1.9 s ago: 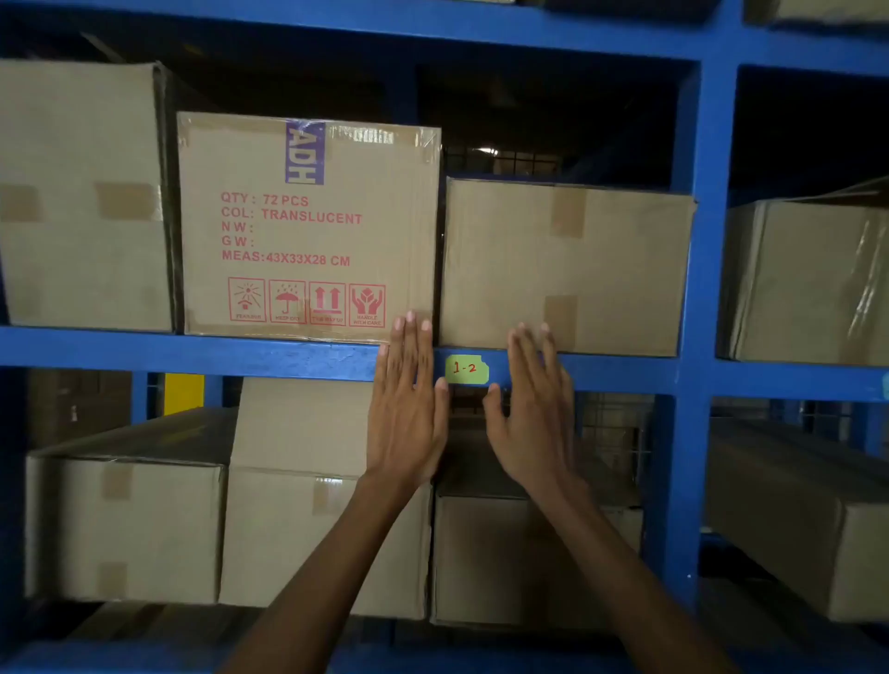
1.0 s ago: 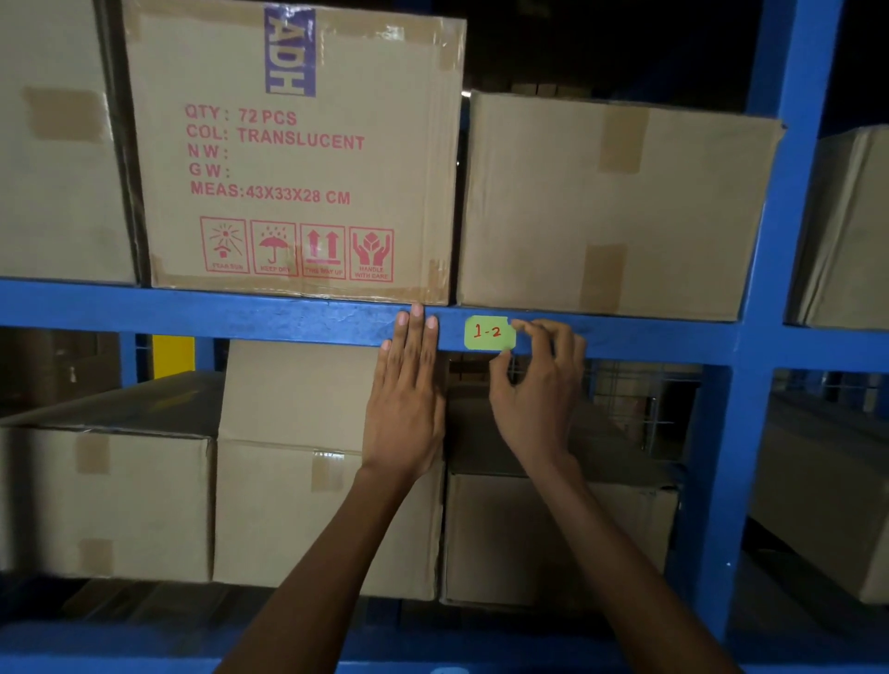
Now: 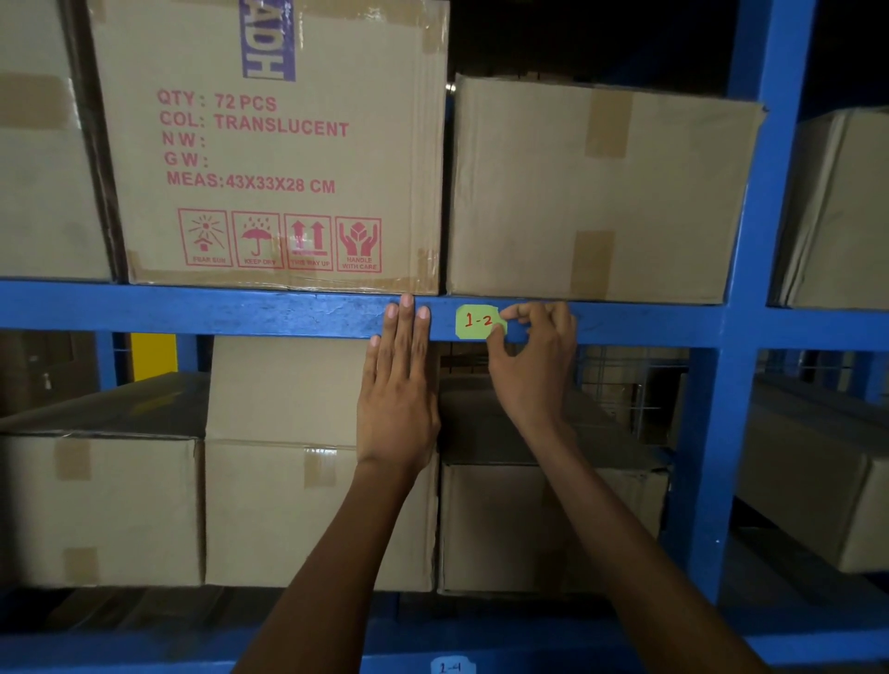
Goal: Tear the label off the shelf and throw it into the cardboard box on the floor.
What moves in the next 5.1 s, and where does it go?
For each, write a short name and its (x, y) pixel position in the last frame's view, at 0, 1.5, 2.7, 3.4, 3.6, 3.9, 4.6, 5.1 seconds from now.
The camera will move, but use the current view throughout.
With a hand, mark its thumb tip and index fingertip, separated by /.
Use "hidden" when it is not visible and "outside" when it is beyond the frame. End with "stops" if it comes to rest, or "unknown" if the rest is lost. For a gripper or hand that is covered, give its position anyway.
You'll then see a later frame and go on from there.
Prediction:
lime green label marked 1-2: (479, 322) (874, 378) outside outside outside outside hidden hidden
left hand: (422, 377)/(411, 309) (781, 398)/(754, 328) outside outside outside outside outside outside/(378, 662)
right hand: (492, 326)/(507, 312) outside outside outside outside outside outside outside/(489, 668)

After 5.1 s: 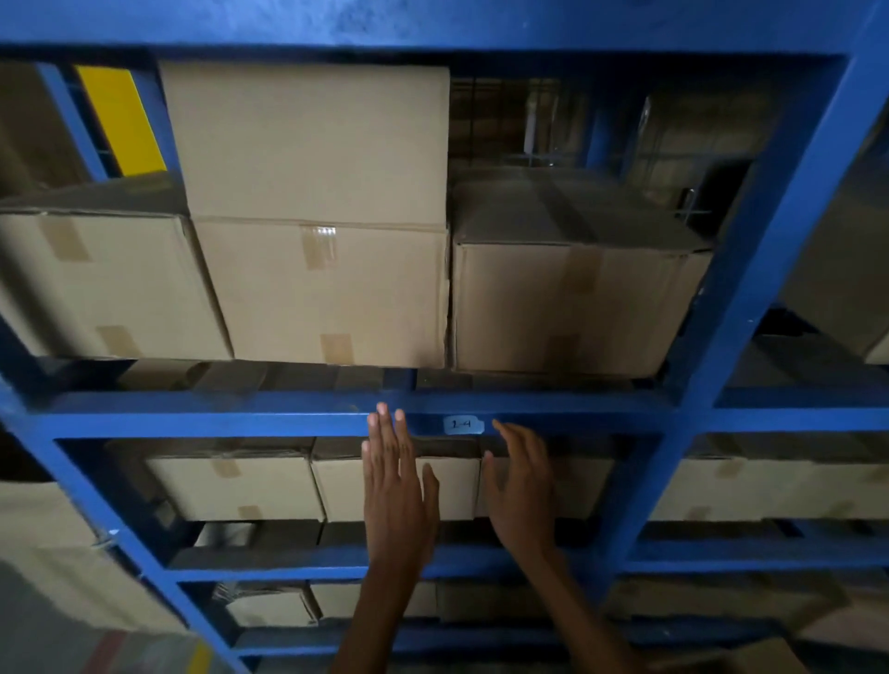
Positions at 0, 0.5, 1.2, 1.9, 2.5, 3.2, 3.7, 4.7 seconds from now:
blue label marked 1-4: (464, 425) (464, 425) (464, 425) (461, 424) (461, 423) (458, 424) (450, 441) (758, 483)
left hand: (424, 465)/(393, 415) (431, 452)/(403, 412) (431, 453)/(403, 413) (427, 464)/(402, 412) (422, 466)/(402, 411) (423, 468)/(401, 413) (435, 470)/(403, 415) (703, 470)/(640, 422)
right hand: (487, 456)/(496, 423) (487, 443)/(495, 425) (479, 434)/(486, 425) (481, 435)/(489, 424) (477, 433)/(487, 424) (467, 431)/(475, 429) (459, 447)/(466, 443) (769, 492)/(780, 495)

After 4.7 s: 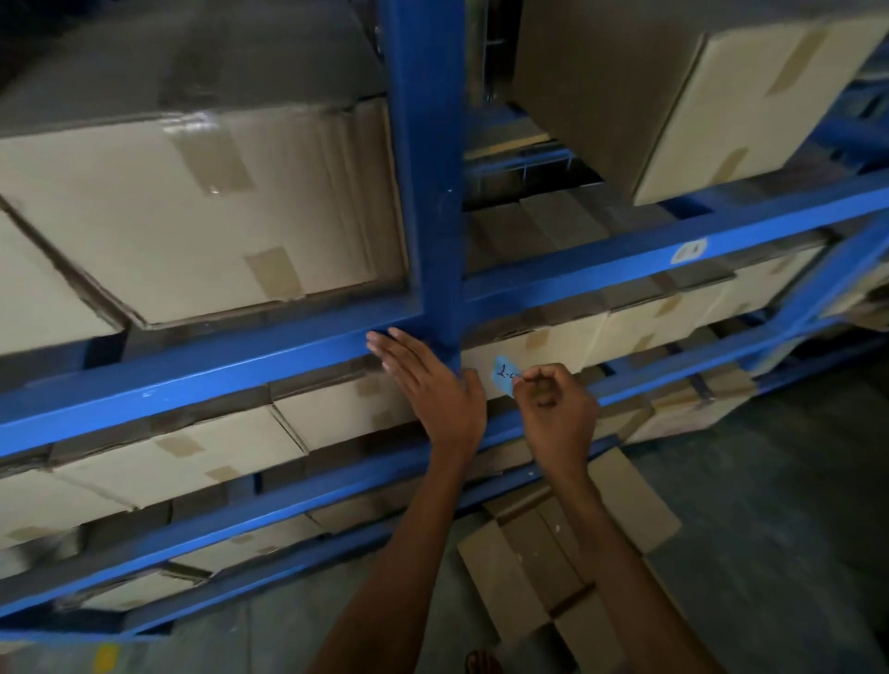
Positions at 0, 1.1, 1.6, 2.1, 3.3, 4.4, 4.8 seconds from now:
blue label marked 1-4: (506, 372) (526, 515) (531, 521) (531, 509) stops
right hand: (517, 379)/(525, 380) (538, 537)/(541, 538) (542, 549)/(543, 549) (537, 543)/(550, 523) outside outside outside

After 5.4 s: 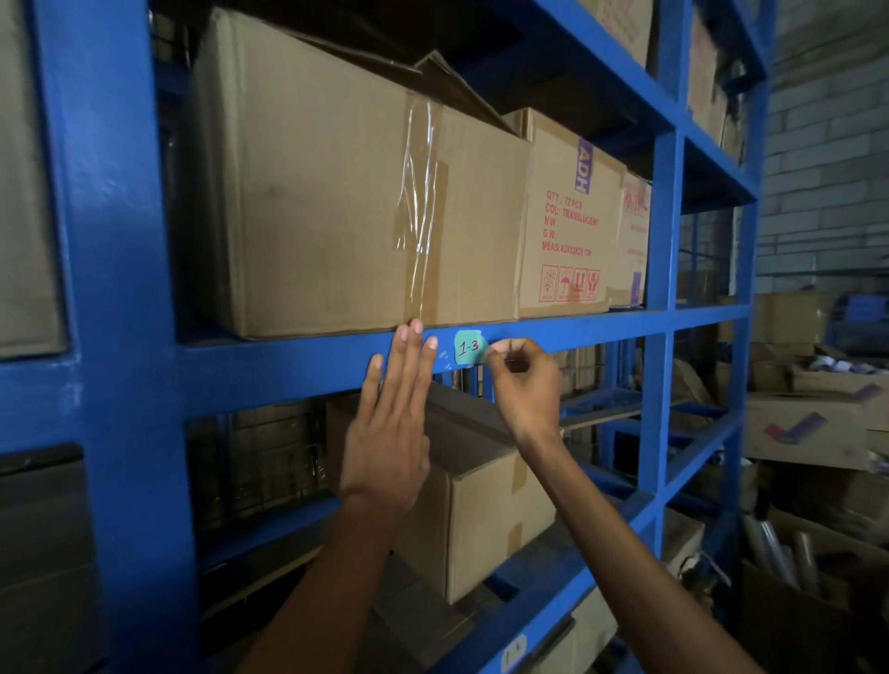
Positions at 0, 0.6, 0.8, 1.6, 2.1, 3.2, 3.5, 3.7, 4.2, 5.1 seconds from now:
teal label marked 1-3: (471, 347) (469, 348) (468, 349) (475, 349) (412, 372) outside outside outside outside outside
left hand: (423, 417)/(427, 334) (423, 422)/(427, 335) (423, 424)/(426, 334) (425, 429)/(424, 336) (370, 438)/(339, 343) outside outside outside outside outside
right hand: (492, 348)/(495, 350) (481, 337)/(485, 336) (479, 336)/(482, 339) (480, 338)/(484, 341) (420, 352)/(423, 352) outside outside outside outside outside

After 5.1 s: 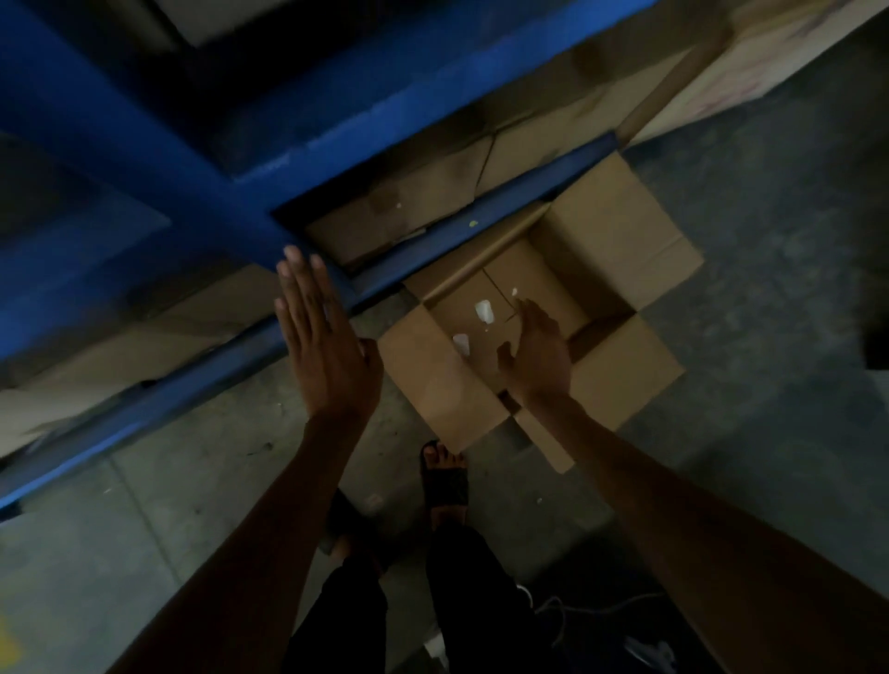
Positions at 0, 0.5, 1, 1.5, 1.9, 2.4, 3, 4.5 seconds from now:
teal label marked 1-3: (498, 355) (508, 371) stops

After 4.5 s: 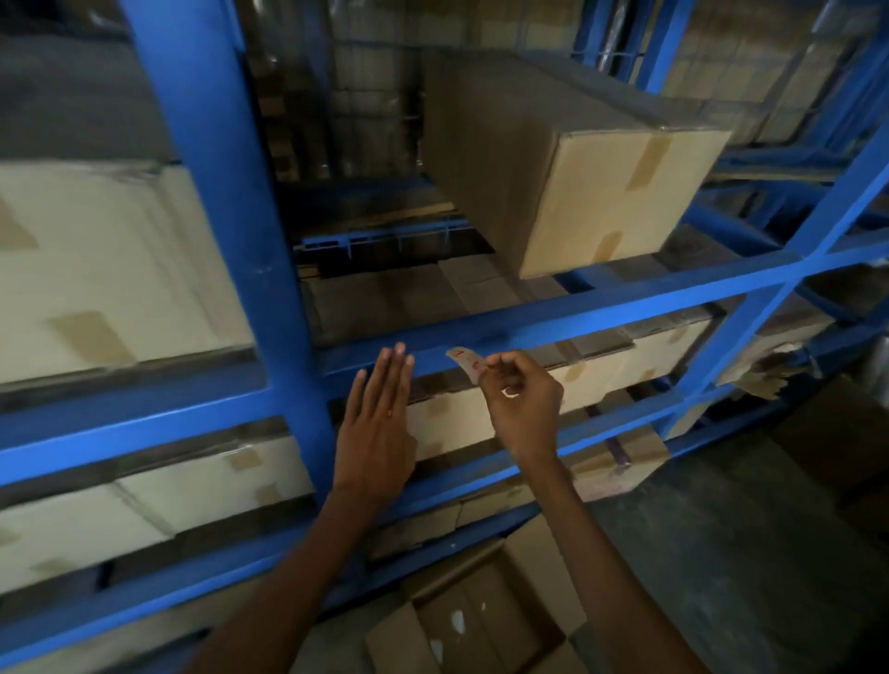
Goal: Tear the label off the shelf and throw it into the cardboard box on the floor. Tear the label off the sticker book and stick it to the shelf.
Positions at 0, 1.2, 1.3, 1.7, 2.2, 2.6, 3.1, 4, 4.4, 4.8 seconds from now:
beige label with red writing: (467, 363) (416, 538) (422, 552) (446, 591) (477, 624) hidden hidden hidden hidden hidden
left hand: (400, 436)/(398, 357) (356, 561)/(348, 505) (355, 571)/(347, 520) (370, 592)/(358, 549) (369, 602)/(352, 562) (371, 601)/(352, 563) (400, 648)/(398, 585) unknown
right hand: (484, 369)/(488, 367) (433, 546)/(431, 542) (439, 563)/(435, 559) (454, 606)/(456, 602) (477, 631)/(479, 631) (486, 627)/(487, 627) (465, 660)/(487, 630) unknown

